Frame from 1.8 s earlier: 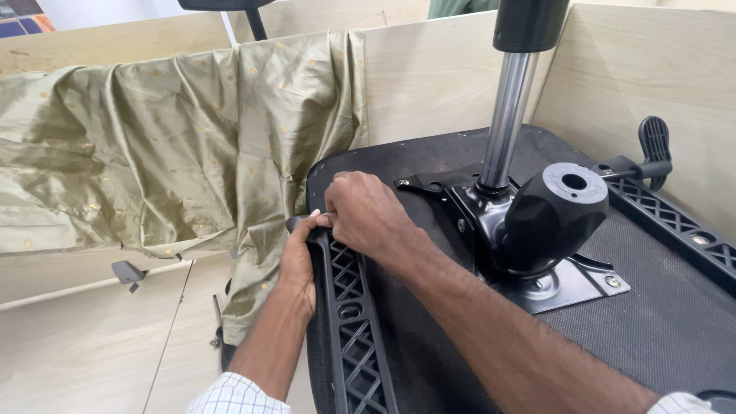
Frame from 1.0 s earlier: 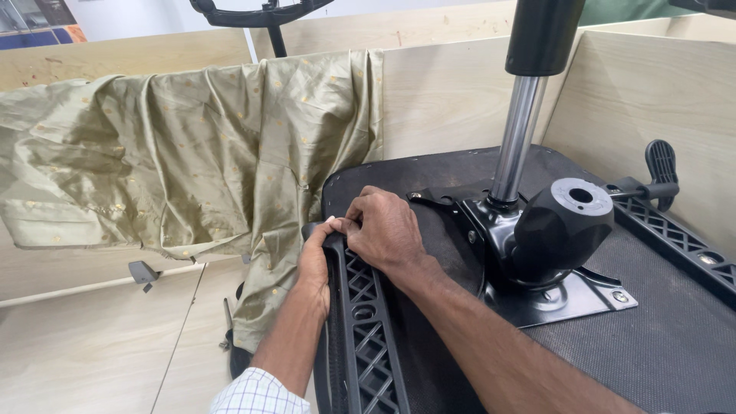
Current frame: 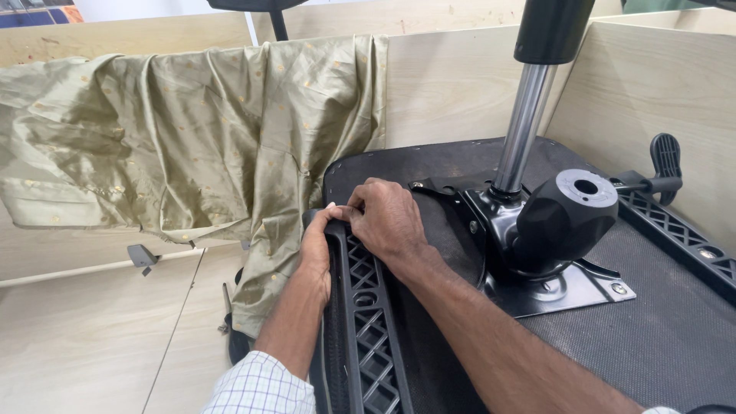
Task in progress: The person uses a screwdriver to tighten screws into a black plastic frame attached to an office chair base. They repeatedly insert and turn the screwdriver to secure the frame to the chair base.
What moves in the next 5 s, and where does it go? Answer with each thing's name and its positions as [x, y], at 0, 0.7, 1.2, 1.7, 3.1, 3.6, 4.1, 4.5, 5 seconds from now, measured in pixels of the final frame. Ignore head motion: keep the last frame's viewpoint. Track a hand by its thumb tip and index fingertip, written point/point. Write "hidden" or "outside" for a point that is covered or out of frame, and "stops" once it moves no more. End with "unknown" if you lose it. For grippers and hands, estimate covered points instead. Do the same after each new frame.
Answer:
black-handled screwdriver: [233, 329] [233, 329] [233, 329] [233, 329] [233, 329] [253, 298] [289, 240] [353, 140] [342, 124]
black plastic lattice armrest frame: [365, 299] [365, 299] [365, 300] [358, 311] [378, 299] [380, 301] [371, 300] [365, 299] [362, 298]
left hand: [330, 206]/[350, 220] [334, 206]/[351, 221] [333, 205]/[349, 220] [330, 202]/[360, 205] [318, 206]/[338, 232] [319, 207]/[336, 234] [321, 204]/[341, 225] stops
right hand: [333, 212]/[352, 210] [345, 212]/[349, 209] [340, 214]/[341, 207] [303, 212]/[319, 212] [274, 329]/[284, 327] [289, 345]/[300, 339] outside/[272, 412] outside/[346, 46] [317, 86]/[337, 59]

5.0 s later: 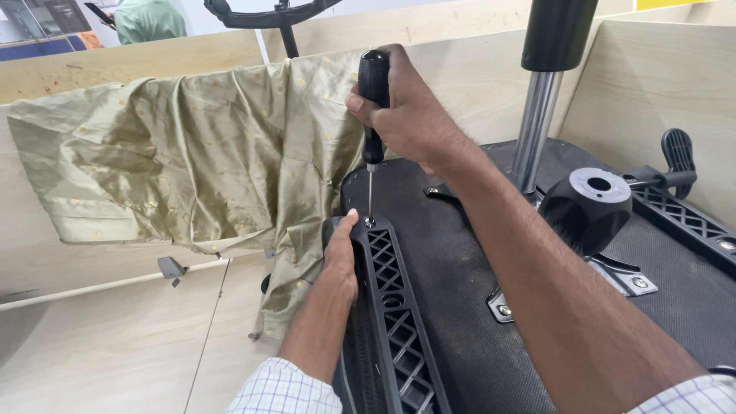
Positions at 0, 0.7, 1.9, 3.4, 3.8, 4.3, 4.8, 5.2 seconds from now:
black-handled screwdriver: [373, 132] [374, 131] [366, 134] [350, 136] [362, 137] stops
left hand: [354, 210]/[372, 226] [353, 210]/[371, 228] [354, 209]/[369, 228] [354, 213]/[357, 232] [355, 212]/[357, 231] [358, 212]/[348, 237] [357, 213]/[340, 243] [357, 215]/[347, 243]
right hand: [350, 98]/[367, 72] [349, 95]/[373, 58] [344, 98]/[352, 60] [328, 105]/[339, 67] [343, 96]/[348, 64] [348, 96]/[358, 69] [341, 64]/[334, 31] [341, 69]/[344, 29]

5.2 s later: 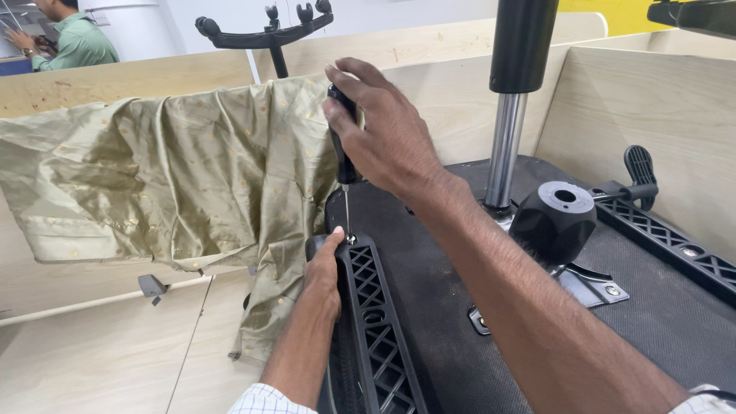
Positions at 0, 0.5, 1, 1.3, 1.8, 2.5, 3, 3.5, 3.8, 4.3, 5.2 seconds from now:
black-handled screwdriver: [345, 159] [343, 160] [342, 163] [339, 163] [345, 163] [331, 166] [336, 163] [335, 164] [336, 163] stops
right hand: [321, 95]/[324, 59] [334, 96]/[319, 76] [323, 120]/[332, 102] [325, 105]/[322, 85] [337, 120]/[343, 100] [311, 99]/[292, 70] [317, 111]/[315, 88] [312, 101]/[306, 65] [306, 132]/[324, 101] [316, 106]/[334, 76] [316, 98]/[312, 46]

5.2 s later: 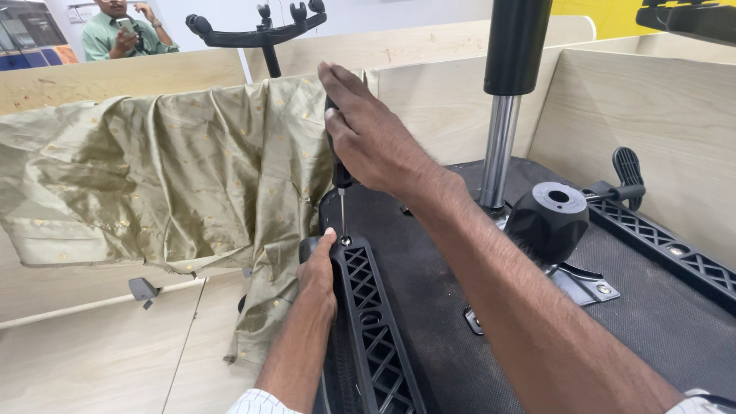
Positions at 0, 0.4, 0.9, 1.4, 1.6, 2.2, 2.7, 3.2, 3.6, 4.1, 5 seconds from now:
black-handled screwdriver: [340, 164] [340, 164] [338, 165] [347, 171] [339, 169] [341, 170] [346, 170] [340, 168] [346, 167] [447, 170] [504, 194]
left hand: [330, 233]/[331, 254] [330, 231]/[334, 250] [329, 233]/[331, 255] [329, 232]/[337, 249] [328, 232]/[334, 250] [329, 232]/[336, 248] [329, 233]/[336, 251] [330, 232]/[337, 252] [331, 231]/[331, 256] [325, 243]/[352, 257] [365, 319]/[353, 349]
right hand: [315, 99]/[311, 48] [314, 85]/[311, 59] [311, 121]/[313, 72] [321, 147]/[340, 124] [308, 105]/[300, 66] [314, 146]/[334, 124] [319, 151]/[345, 130] [322, 120]/[320, 100] [324, 118]/[331, 97] [446, 71]/[463, 62] [481, 109]/[495, 112]

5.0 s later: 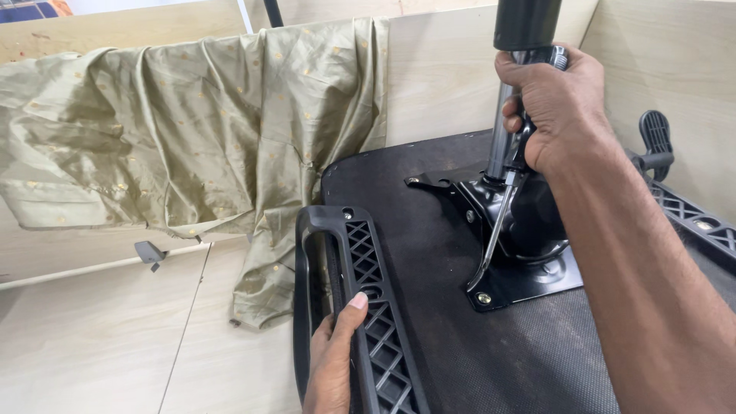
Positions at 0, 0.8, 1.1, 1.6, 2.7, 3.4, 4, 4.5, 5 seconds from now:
black-handled screwdriver: [516, 161] [517, 154] [502, 198] [498, 343] [516, 327] [532, 298] [506, 338] [514, 327] [513, 301]
black plastic lattice armrest frame: [370, 294] [372, 286] [380, 281] [378, 296] [370, 300] [384, 292] [379, 297] [380, 291] [378, 291]
left hand: [359, 291]/[349, 319] [362, 287]/[365, 312] [371, 283]/[388, 303] [364, 290]/[398, 311] [361, 412]/outside outside/[355, 410] outside/[367, 403] [356, 405]/[360, 406] outside
right hand: [497, 61]/[513, 64] [510, 80]/[529, 77] [513, 110]/[527, 113] [536, 197]/[455, 208] [564, 162]/[490, 198] [587, 145]/[504, 179] [581, 168]/[456, 214] [570, 163]/[462, 199] [414, 309]/[440, 295]

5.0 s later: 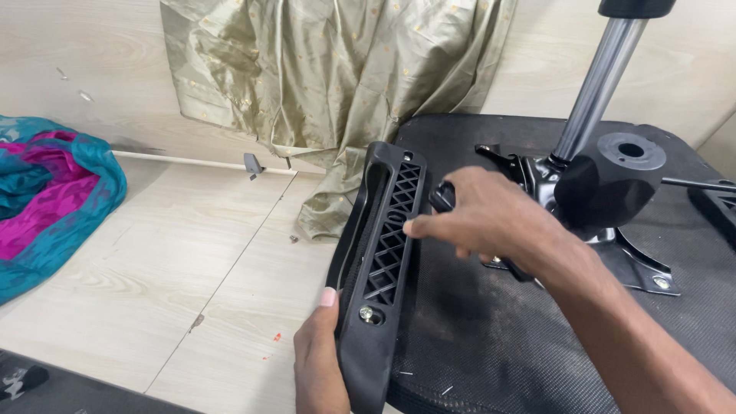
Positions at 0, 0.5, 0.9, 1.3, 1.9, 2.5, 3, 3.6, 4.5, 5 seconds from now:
black-handled screwdriver: [500, 247] [574, 378] [581, 371] [578, 369] [574, 365] [563, 356] [538, 207] [548, 182] [431, 181] [408, 185]
left hand: [320, 293]/[333, 307] [299, 297]/[316, 304] [343, 295]/[363, 306] [345, 302]/[368, 309] [341, 291]/[386, 303] [360, 325]/[359, 333] [356, 333]/[350, 331] [354, 352]/[351, 337] [353, 332]/[346, 323] [333, 291]/[350, 313]
right hand: [406, 224]/[437, 226] [444, 377]/[426, 317] [478, 365]/[461, 328] [463, 373]/[462, 333] [451, 378]/[458, 329] [461, 399]/[451, 348] [462, 189]/[497, 188] [620, 144]/[558, 179] [510, 87]/[439, 128] [456, 78]/[398, 124]

